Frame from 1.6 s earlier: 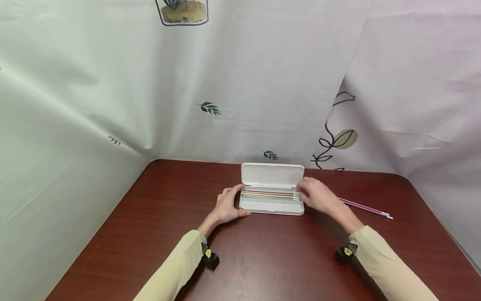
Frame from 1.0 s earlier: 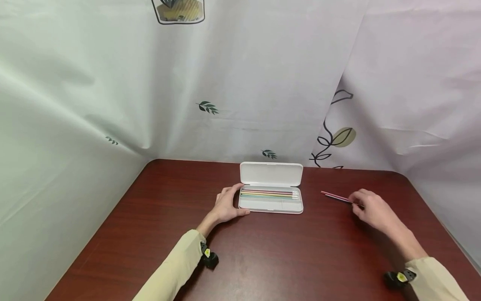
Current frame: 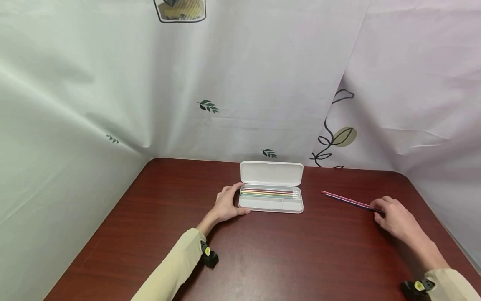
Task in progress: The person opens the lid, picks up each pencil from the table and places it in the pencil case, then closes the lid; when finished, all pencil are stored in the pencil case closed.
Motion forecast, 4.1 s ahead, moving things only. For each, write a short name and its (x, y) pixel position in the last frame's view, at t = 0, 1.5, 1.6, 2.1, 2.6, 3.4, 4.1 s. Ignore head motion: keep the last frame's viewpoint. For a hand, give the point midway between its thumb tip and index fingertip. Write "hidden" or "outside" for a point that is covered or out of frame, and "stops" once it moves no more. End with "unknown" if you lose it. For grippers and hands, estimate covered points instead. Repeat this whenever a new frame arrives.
blue pencil: (358, 206) (358, 206) (358, 207) (355, 205) (343, 201) (317, 194) (294, 189)
right hand: (375, 215) (376, 216) (376, 217) (372, 215) (360, 210) (336, 201) (312, 195)

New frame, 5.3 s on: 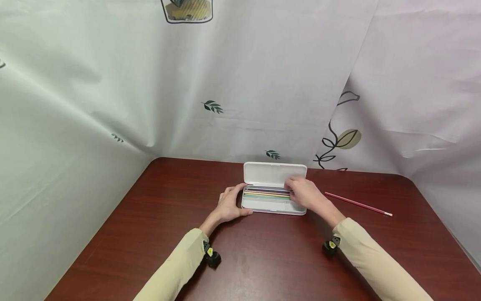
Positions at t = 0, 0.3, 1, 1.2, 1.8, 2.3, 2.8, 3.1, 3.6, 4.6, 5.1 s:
pink pencil: (358, 204) (358, 204) (358, 204) (358, 204) (358, 204) (358, 204) (360, 204) (359, 203) (359, 204) (355, 202) (347, 200)
right hand: (289, 194) (287, 193) (301, 192) (320, 194) (375, 211) (384, 215) (382, 214) (381, 215) (380, 215) (376, 214) (369, 211)

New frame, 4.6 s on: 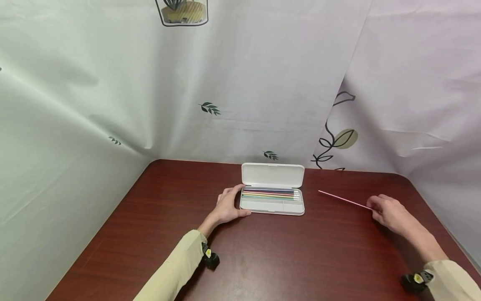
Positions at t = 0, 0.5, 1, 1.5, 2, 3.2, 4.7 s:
pink pencil: (351, 201) (343, 199) (330, 197) (316, 196) (298, 193) (270, 193) (270, 199)
right hand: (373, 213) (366, 210) (353, 206) (335, 202) (316, 199) (290, 198) (299, 163)

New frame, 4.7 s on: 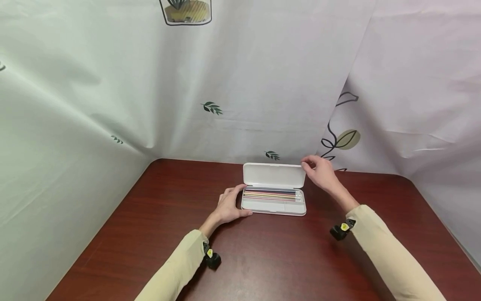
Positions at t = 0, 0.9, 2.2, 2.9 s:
left hand: (246, 200) (246, 200) (238, 193) unknown
right hand: (301, 164) (300, 177) (302, 188) unknown

